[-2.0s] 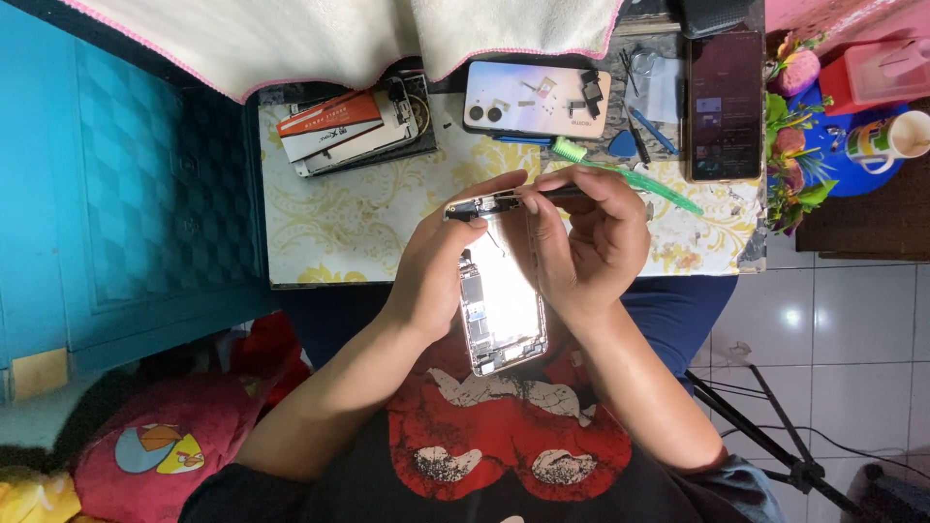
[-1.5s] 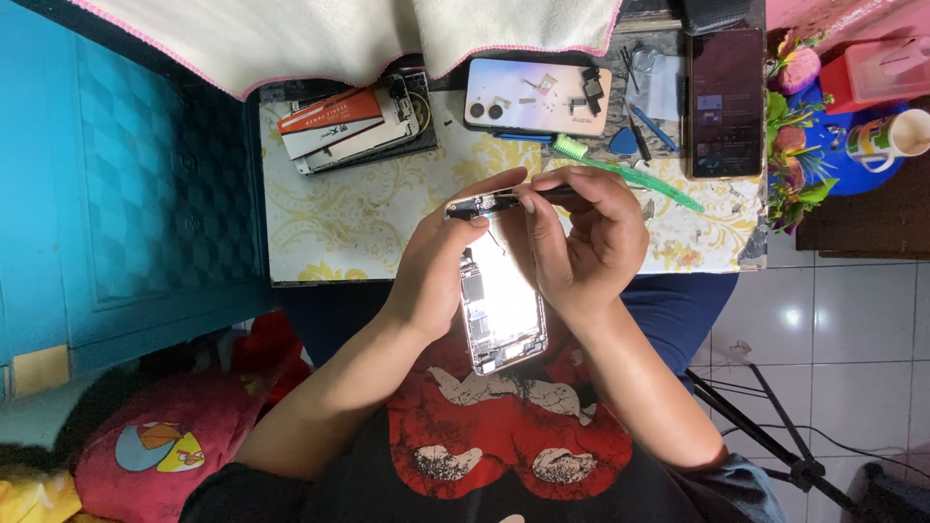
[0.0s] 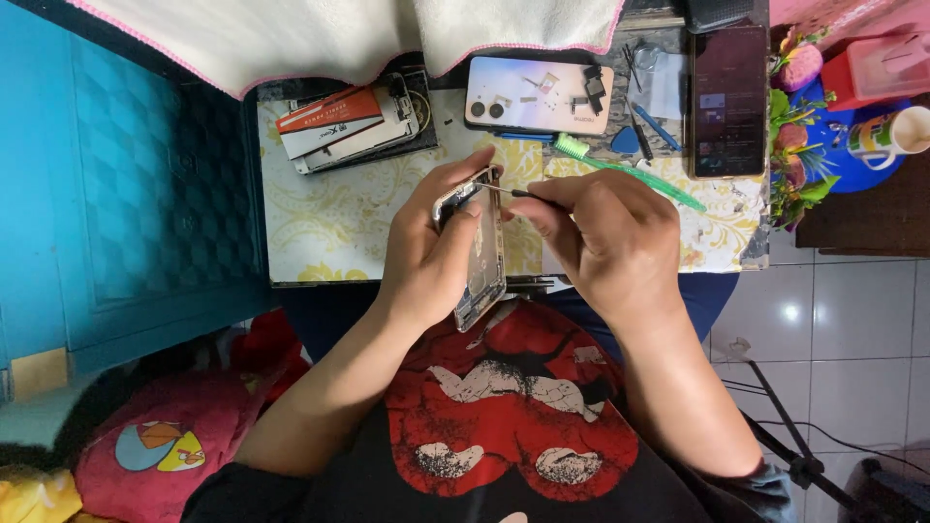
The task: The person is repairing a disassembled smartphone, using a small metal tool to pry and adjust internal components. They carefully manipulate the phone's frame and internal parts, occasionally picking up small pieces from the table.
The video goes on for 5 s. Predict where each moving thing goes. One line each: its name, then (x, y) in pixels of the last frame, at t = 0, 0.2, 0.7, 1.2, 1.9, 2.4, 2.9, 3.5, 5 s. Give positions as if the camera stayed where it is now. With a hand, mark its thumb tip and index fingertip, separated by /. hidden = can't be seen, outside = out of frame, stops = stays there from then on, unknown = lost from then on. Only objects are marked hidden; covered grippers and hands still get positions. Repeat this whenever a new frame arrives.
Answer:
opened smartphone frame: (477, 250) (472, 250) (452, 249) (443, 261) (436, 259) stops
small black-handled screwdriver: (520, 193) (504, 192) (499, 195) (473, 201) (452, 205) hidden hidden hidden hidden
left hand: (463, 201)/(485, 144) (458, 201)/(477, 150) (439, 198)/(452, 147) (431, 205)/(446, 153) (418, 201)/(435, 147) (425, 208)/(445, 151) (421, 206)/(441, 150) (421, 213)/(441, 158) (429, 223)/(443, 155)
right hand: (521, 192)/(541, 191) (519, 197)/(547, 200) (490, 196)/(501, 192) (461, 208)/(475, 193) (463, 222)/(480, 223) (461, 217)/(484, 230) (447, 225)/(468, 215) (459, 216)/(478, 231) (445, 211)/(465, 202)

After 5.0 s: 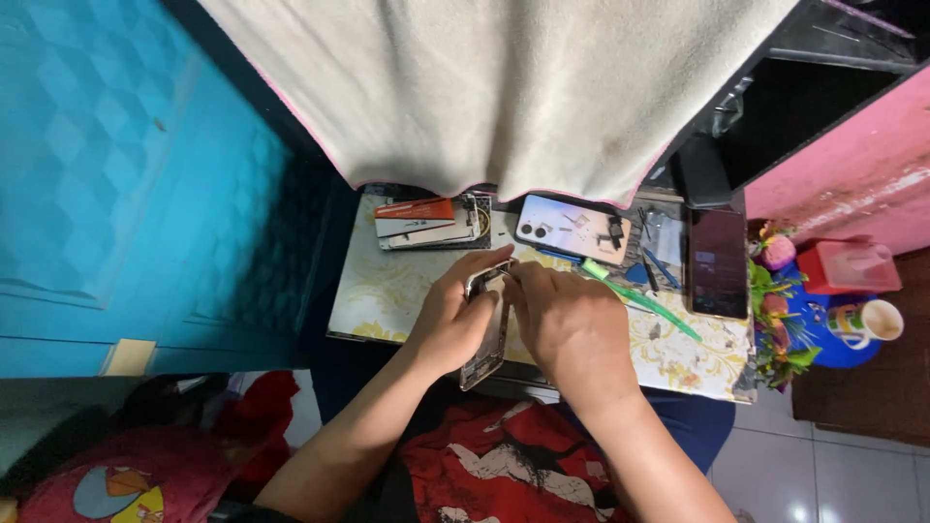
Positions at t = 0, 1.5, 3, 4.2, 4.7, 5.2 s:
opened smartphone frame: (488, 325) (481, 320) (496, 327) (485, 311) (484, 312) (508, 315)
small black-handled screwdriver: hidden hidden (561, 295) (571, 295) (573, 295) (584, 299)
left hand: (490, 294)/(511, 248) (481, 287)/(506, 242) (508, 283)/(530, 252) (510, 269)/(520, 238) (516, 270)/(518, 239) (498, 274)/(496, 252)
right hand: (506, 286)/(521, 282) (504, 283)/(527, 289) (561, 305)/(562, 296) (567, 300)/(565, 295) (573, 300)/(567, 294) (576, 297)/(582, 298)

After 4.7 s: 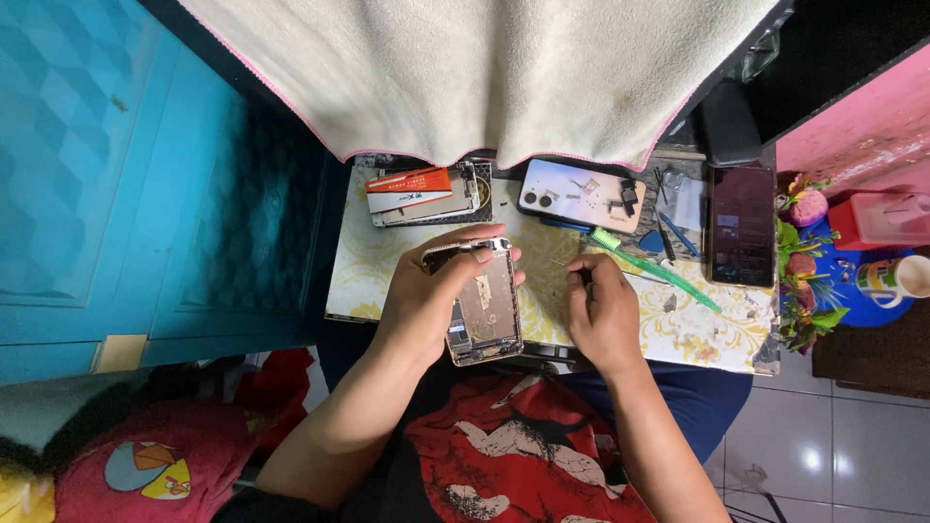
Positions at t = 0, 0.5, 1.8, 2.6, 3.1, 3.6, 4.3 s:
opened smartphone frame: (478, 301) (510, 294) (521, 269) stops
left hand: (512, 254)/(515, 218) (497, 251)/(495, 226) (505, 256)/(492, 209) (497, 247)/(486, 208) (494, 245)/(499, 210) (488, 255)/(499, 218) (487, 263)/(487, 202)
right hand: (580, 275)/(573, 270) (583, 272)/(590, 274) (523, 325)/(567, 313) (523, 323)/(563, 317) (526, 320)/(570, 315) stops

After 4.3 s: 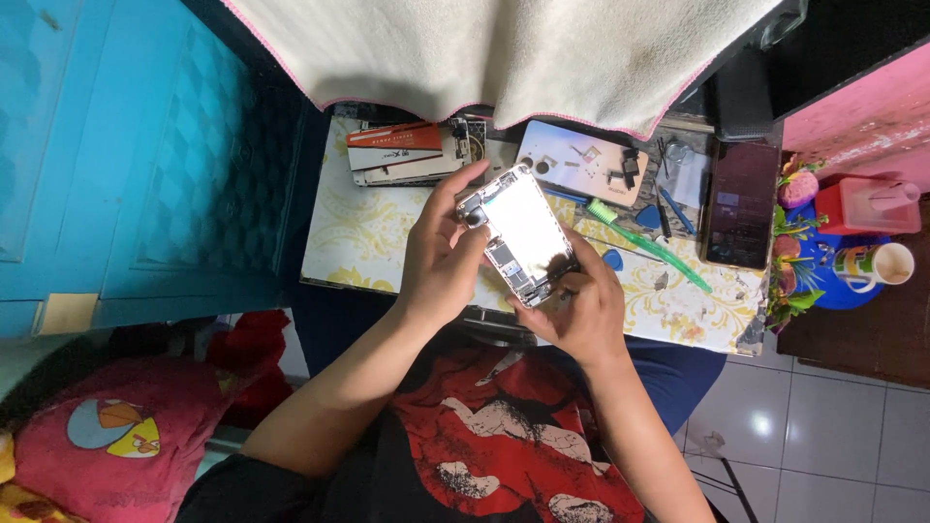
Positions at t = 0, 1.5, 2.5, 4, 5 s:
opened smartphone frame: (519, 237) (498, 233) (481, 219) (511, 273) (496, 260)
small black-handled screwdriver: hidden hidden (543, 253) (558, 217) (558, 217)
left hand: (480, 233)/(484, 164) (469, 226)/(435, 188) (515, 234)/(450, 153) (480, 235)/(509, 188) (440, 213)/(502, 184)
right hand: (514, 294)/(565, 286) (495, 295)/(546, 262) (546, 266)/(550, 259) (542, 277)/(542, 288) (572, 206)/(576, 208)

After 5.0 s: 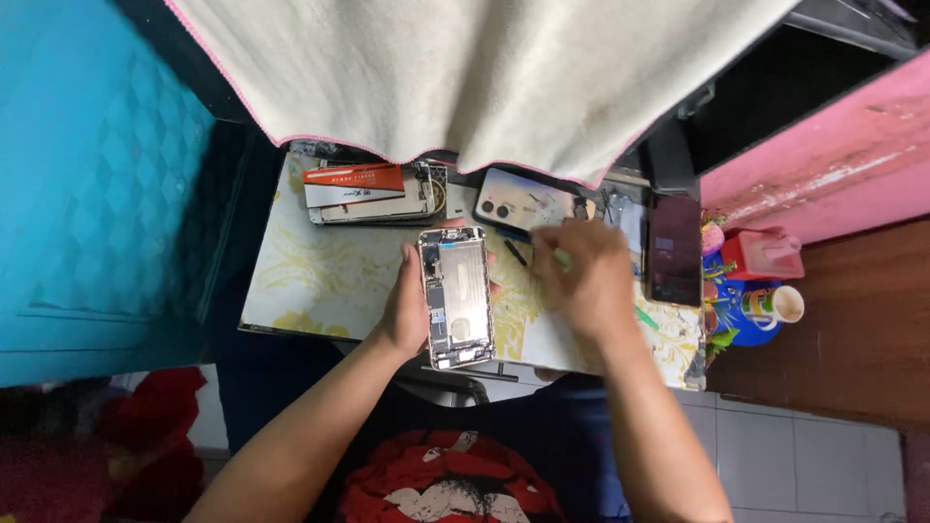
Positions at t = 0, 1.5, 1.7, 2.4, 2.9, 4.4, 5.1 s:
opened smartphone frame: (458, 296) (465, 269) (463, 265) stops
left hand: (402, 247)/(464, 223) (424, 226)/(475, 198) stops
right hand: (531, 244)/(535, 246) (538, 200)/(533, 191) (540, 202)/(535, 192) (578, 197)/(564, 190) (597, 209)/(585, 201) (528, 215)/(535, 212) (560, 195)/(558, 186)

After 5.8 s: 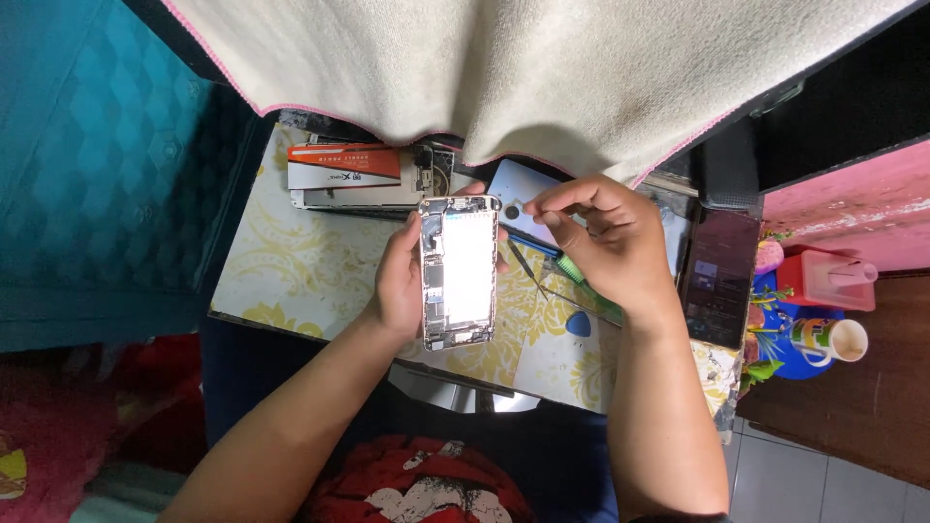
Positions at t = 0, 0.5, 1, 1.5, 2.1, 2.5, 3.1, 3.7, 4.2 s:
tiny silver metal bracket: (530, 212) (529, 214) (525, 215) (523, 214) (502, 222) (502, 223) (479, 228) (489, 216) (501, 209)
left hand: (421, 218)/(483, 185) (421, 222)/(484, 188) (424, 227)/(490, 195) (429, 226)/(495, 194) (433, 230)/(491, 197) (420, 233)/(475, 191) (442, 251)/(445, 210) (402, 228)/(449, 197) (399, 227)/(451, 194)
right hand: (543, 217)/(543, 203) (531, 219)/(536, 211) (527, 218)/(533, 206) (527, 211)/(527, 206) (505, 231)/(518, 206) (506, 219)/(505, 211) (486, 234)/(503, 216) (503, 212)/(497, 204) (510, 210)/(517, 198)

